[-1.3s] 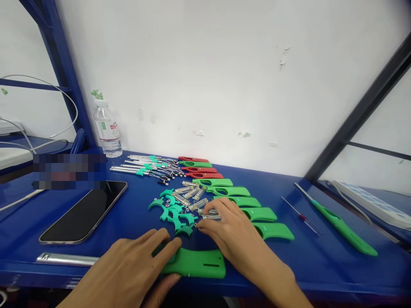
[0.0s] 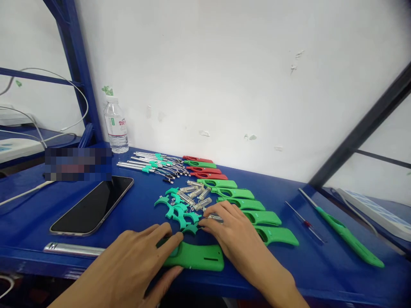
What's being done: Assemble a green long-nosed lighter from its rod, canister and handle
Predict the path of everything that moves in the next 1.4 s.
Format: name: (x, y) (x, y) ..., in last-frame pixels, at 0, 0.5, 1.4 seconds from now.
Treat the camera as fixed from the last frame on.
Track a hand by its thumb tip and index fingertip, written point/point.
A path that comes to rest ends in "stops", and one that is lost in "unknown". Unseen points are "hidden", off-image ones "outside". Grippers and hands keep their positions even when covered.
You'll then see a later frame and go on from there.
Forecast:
right hand: (207, 228)/(199, 227) (208, 227)/(206, 230) (227, 235)/(224, 246)

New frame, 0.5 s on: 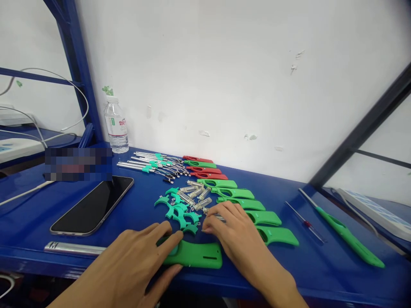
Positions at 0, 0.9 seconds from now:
right hand: (208, 226)/(206, 230) (227, 235)/(223, 246)

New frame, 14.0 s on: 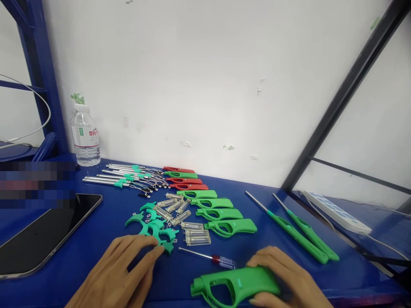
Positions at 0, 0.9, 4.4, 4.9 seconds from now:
green handle shell, hollow half: (235, 288) (222, 276) (215, 287) (216, 287)
green handle shell, cover half: (238, 281) (278, 250) stops
left hand: (142, 258)/(166, 248) (127, 186)/(127, 178) unknown
right hand: (248, 293)/(249, 269) (285, 257)/(280, 238) (222, 291)/(222, 283) (222, 292)/(223, 283)

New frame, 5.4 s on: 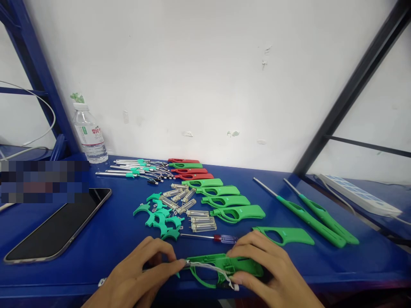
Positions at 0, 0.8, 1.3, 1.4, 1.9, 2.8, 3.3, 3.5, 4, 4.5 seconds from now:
metal rod with teal collar and wires: (169, 269) (169, 268) (169, 267) (168, 267) (171, 260) (172, 257) stops
teal plastic trigger: hidden hidden hidden hidden (169, 233) (210, 266) (211, 265) (214, 263) stops
left hand: (153, 266)/(189, 259) (156, 268)/(187, 264) (152, 269)/(189, 263) (153, 270)/(189, 265) (166, 230)/(170, 231) (191, 250)/(199, 264) (194, 251)/(201, 263) (200, 252)/(204, 262) stops
right hand: (228, 270)/(227, 264) (228, 290)/(242, 276) (227, 267)/(228, 270) (226, 265)/(227, 269) (226, 266)/(227, 270) (226, 265)/(228, 269) (226, 267)/(231, 272) (225, 269)/(230, 272) (226, 271)/(231, 276) (224, 270)/(230, 273)

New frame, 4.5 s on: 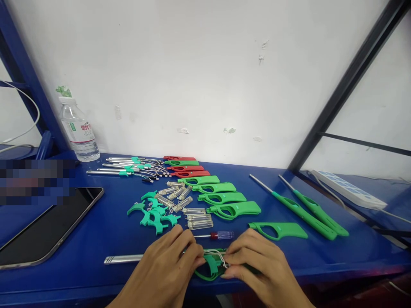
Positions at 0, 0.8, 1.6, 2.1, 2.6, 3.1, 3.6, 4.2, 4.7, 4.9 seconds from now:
left hand: (195, 251)/(202, 262) (193, 246)/(204, 260) (185, 247)/(203, 256) (204, 259)/(205, 260) (203, 258)/(206, 260) (204, 260)/(205, 263) (203, 260)/(207, 261) (203, 260)/(208, 244) (201, 256)/(204, 254) (197, 255)/(205, 248)
right hand: (221, 267)/(227, 269) (222, 260)/(223, 263) (224, 257)/(224, 260) (228, 257)/(222, 264) (225, 263)/(222, 269) (223, 270)/(223, 273) (223, 272)/(227, 278) (223, 264)/(224, 263) (225, 262)/(215, 243) (225, 258)/(216, 246)

